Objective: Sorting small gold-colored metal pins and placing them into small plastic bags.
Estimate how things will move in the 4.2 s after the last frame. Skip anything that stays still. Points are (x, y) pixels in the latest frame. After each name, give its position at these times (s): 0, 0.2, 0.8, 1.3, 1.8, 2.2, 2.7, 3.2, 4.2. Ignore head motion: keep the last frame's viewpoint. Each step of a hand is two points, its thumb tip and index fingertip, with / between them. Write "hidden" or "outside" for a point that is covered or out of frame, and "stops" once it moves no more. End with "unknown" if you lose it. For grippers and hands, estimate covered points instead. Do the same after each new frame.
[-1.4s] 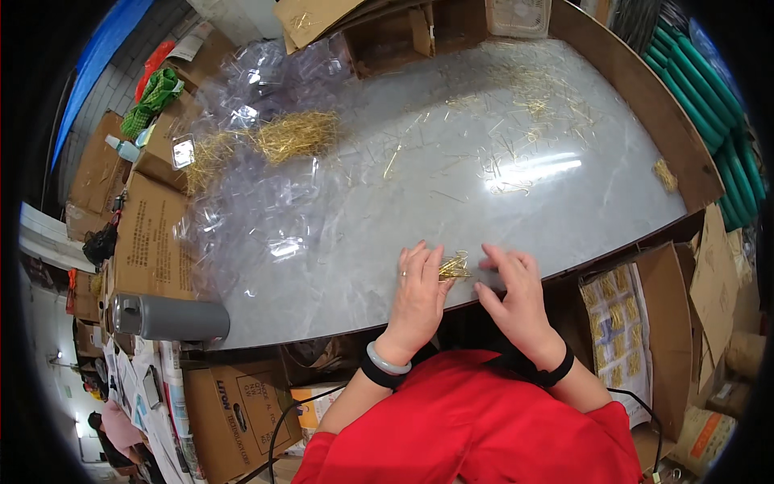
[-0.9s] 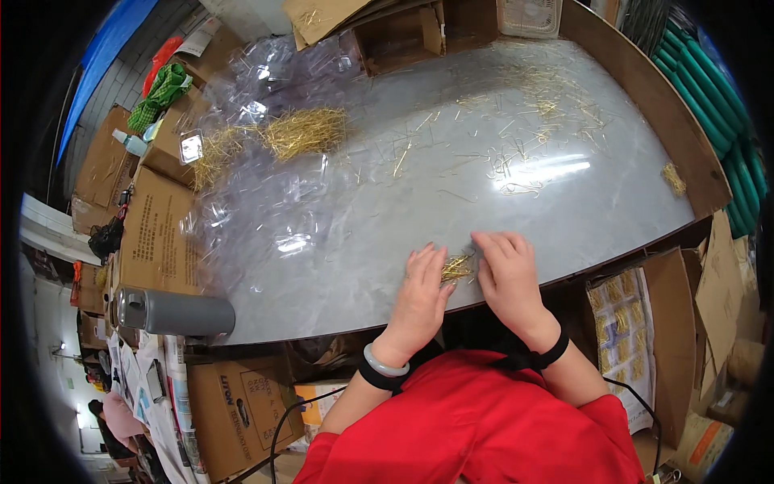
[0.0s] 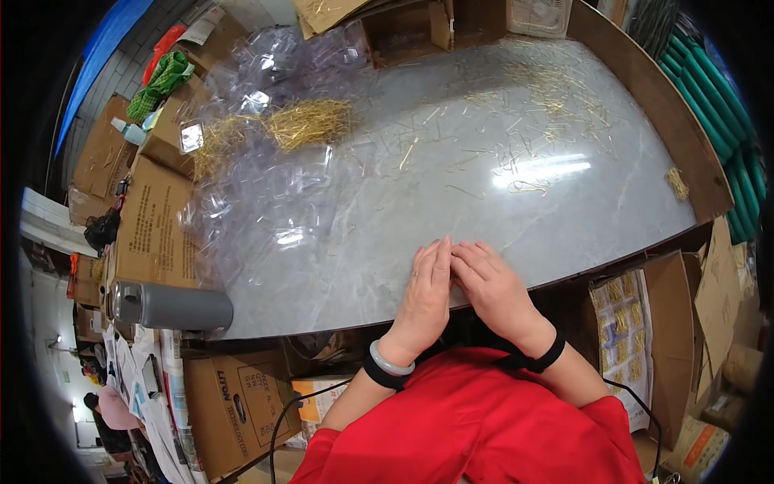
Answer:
small bunch of gold pins: (446, 270) (441, 272) (440, 276) (443, 265) (469, 272) (469, 270) (471, 264) (466, 263) (458, 262)
left hand: (446, 281)/(446, 238) (443, 292)/(430, 247) (441, 294)/(421, 279) (440, 288)/(432, 262) (457, 287)/(455, 242) (453, 288)/(458, 248) (454, 285)/(454, 251) (450, 285)/(445, 242) (309, 223)/(307, 236)
right hand: (465, 280)/(453, 259) (464, 282)/(455, 259) (462, 280)/(458, 263) (468, 284)/(458, 267) (479, 282)/(470, 260) (463, 293)/(472, 233) (479, 281)/(469, 245) (471, 280)/(458, 253) (479, 269)/(472, 254)

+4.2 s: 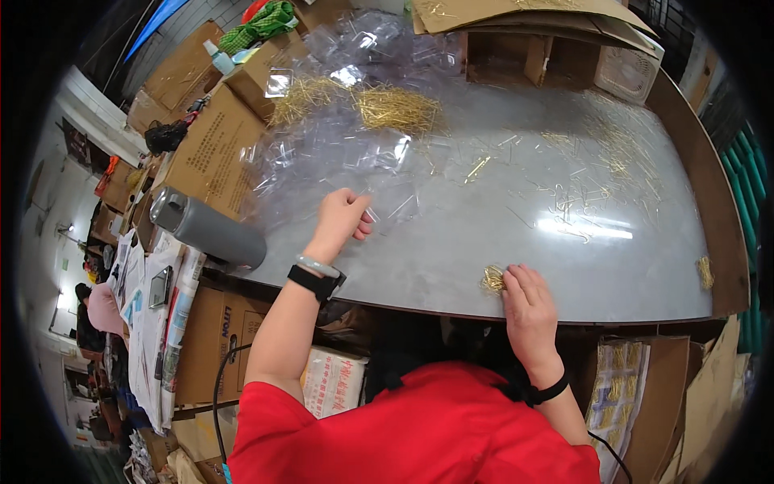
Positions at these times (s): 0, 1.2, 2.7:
small bunch of gold pins: (493, 278) (458, 352) (477, 294)
clear plastic blister pack: (385, 208) (460, 354) (478, 293)
left hand: (369, 198)/(363, 210) (447, 331)/(459, 329) (470, 317)/(469, 286)
right hand: (510, 291)/(508, 275) (477, 358)/(468, 344) (486, 313)/(484, 293)

